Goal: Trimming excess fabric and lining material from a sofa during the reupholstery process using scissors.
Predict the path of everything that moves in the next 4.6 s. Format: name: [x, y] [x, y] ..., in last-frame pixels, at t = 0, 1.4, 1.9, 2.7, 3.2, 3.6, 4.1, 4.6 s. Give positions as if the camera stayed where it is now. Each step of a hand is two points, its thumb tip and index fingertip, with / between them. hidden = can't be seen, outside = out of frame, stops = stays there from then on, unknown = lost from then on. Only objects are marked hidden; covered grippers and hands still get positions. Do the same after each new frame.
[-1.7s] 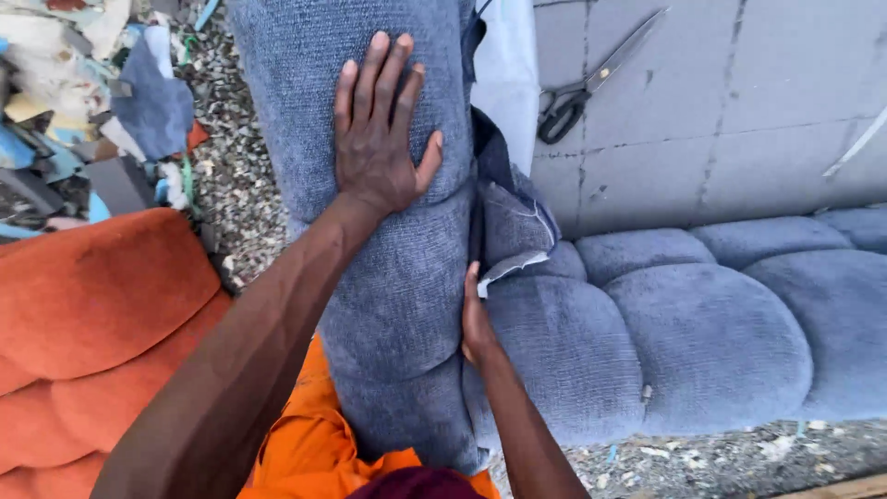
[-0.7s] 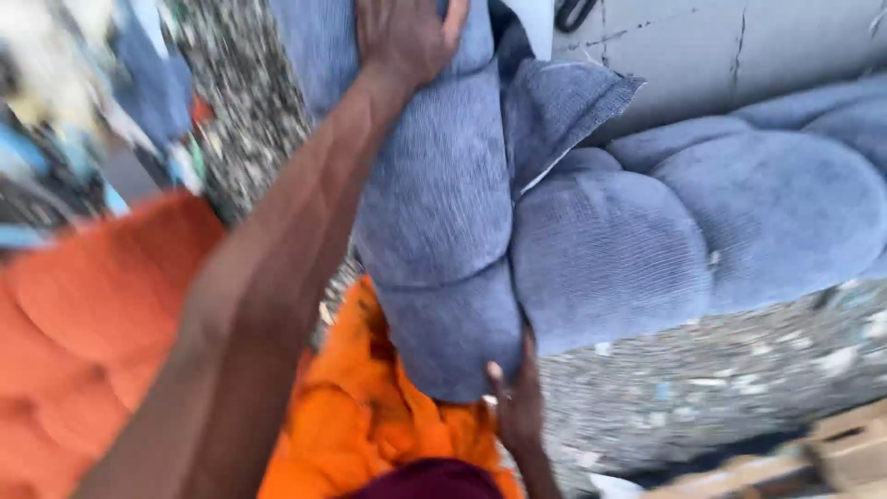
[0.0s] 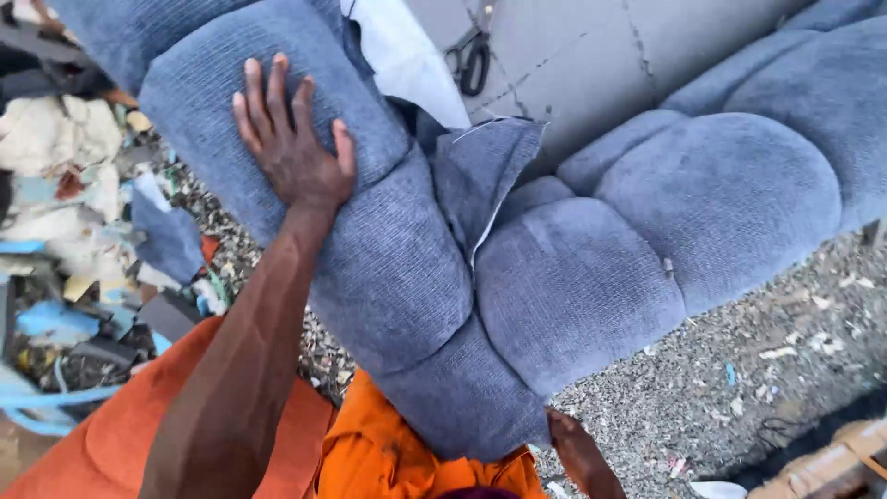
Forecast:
blue upholstery fabric flap with white lining: [482, 173] [482, 173] [482, 173] [482, 173] [482, 173] [482, 173] [504, 171] [497, 173]
left hand: [338, 119]/[313, 80] [301, 202]/[238, 128] [312, 232]/[296, 222] [298, 240]/[301, 229] [219, 151]/[184, 119] [290, 79]/[303, 22] [298, 70]/[316, 17] [308, 60]/[320, 25]

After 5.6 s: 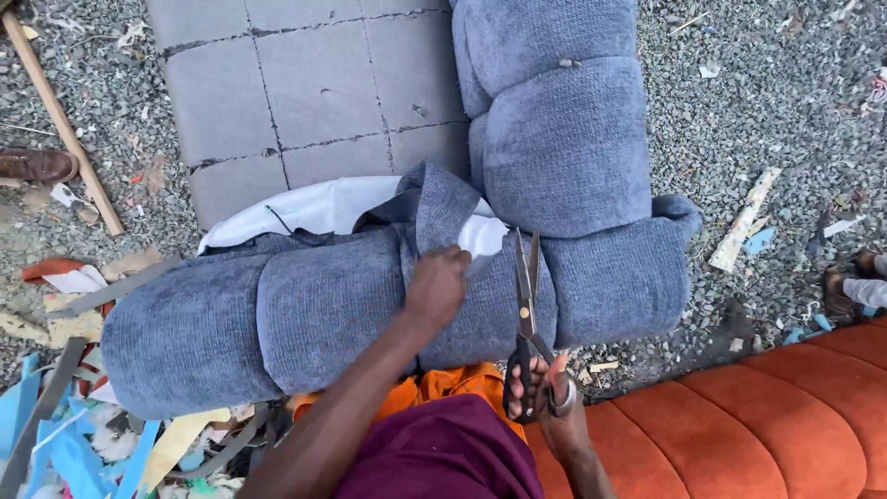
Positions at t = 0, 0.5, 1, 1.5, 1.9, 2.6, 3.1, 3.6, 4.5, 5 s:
black-handled scissors: [527, 326] [482, 366] [402, 411] [370, 383] [376, 351] [371, 326] [386, 301] [392, 278] [396, 243] [410, 258]
blue upholstery fabric flap with white lining: [450, 215] [451, 231] [457, 247] [455, 235] [448, 237] [446, 235] [446, 228] [449, 233] [440, 227] [425, 214]
left hand: [460, 266]/[464, 264] [433, 292]/[456, 291] [424, 391]/[437, 380] [413, 284]/[437, 268] [421, 284]/[423, 284] [419, 290]/[416, 293] [412, 289]/[411, 291] [418, 291]/[418, 294] [404, 285]/[406, 290] [392, 262]/[395, 249]
right hand: [565, 355]/[512, 378] [494, 405]/[473, 424] [409, 441]/[398, 477] [367, 424]/[360, 451] [363, 376]/[363, 405] [362, 346]/[364, 392] [374, 322]/[375, 363] [394, 288]/[389, 336] [402, 230]/[405, 290] [414, 238]/[409, 289]

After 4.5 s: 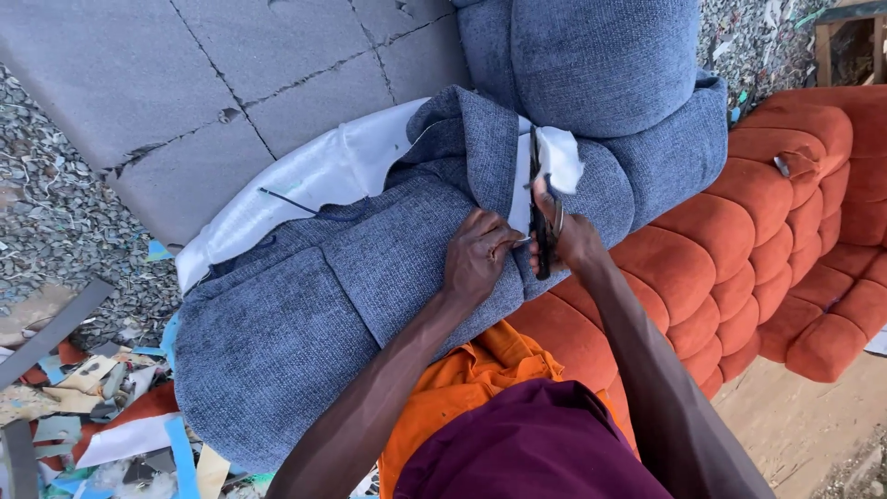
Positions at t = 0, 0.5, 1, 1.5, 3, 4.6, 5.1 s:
black-handled scissors: [538, 201] [535, 209] [537, 227] [553, 197] [566, 198] hidden [288, 48]
blue upholstery fabric flap with white lining: [510, 159] [503, 151] [508, 139] [513, 158] [498, 166] [479, 120] [487, 121]
left hand: [514, 235]/[518, 239] [512, 218]/[506, 203] [575, 183]/[563, 191] [615, 227]/[618, 244] [529, 230]/[534, 227] [391, 159]/[390, 139] unknown
right hand: [527, 183]/[528, 241] [526, 186]/[520, 237] [535, 224]/[526, 249] [564, 272]/[555, 291] [566, 185]/[551, 239] unknown

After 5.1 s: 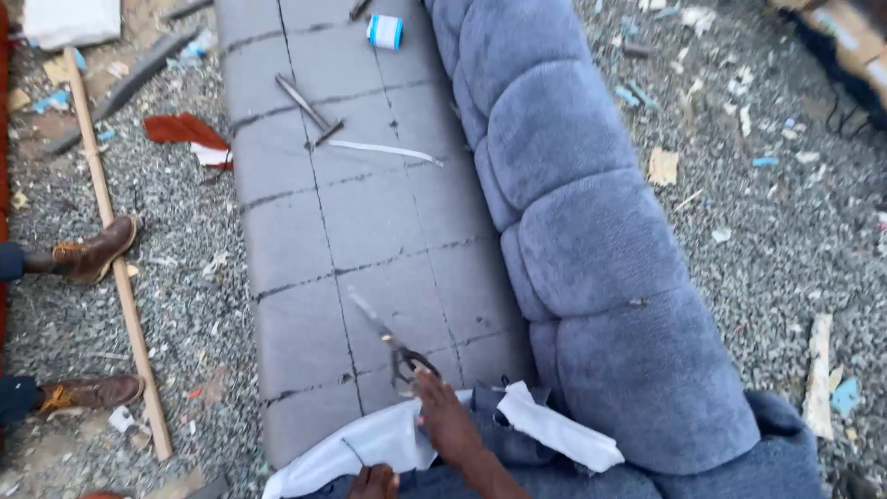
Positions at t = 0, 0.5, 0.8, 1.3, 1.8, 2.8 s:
blue upholstery fabric flap with white lining: [534, 423] [531, 431] [520, 424] [537, 418] [546, 424] [571, 425]
right hand: [422, 420]/[414, 385] [689, 426]/[696, 420] [704, 426]/[736, 413] [705, 425]/[733, 411] [718, 419]/[744, 402] [727, 422]/[740, 400]

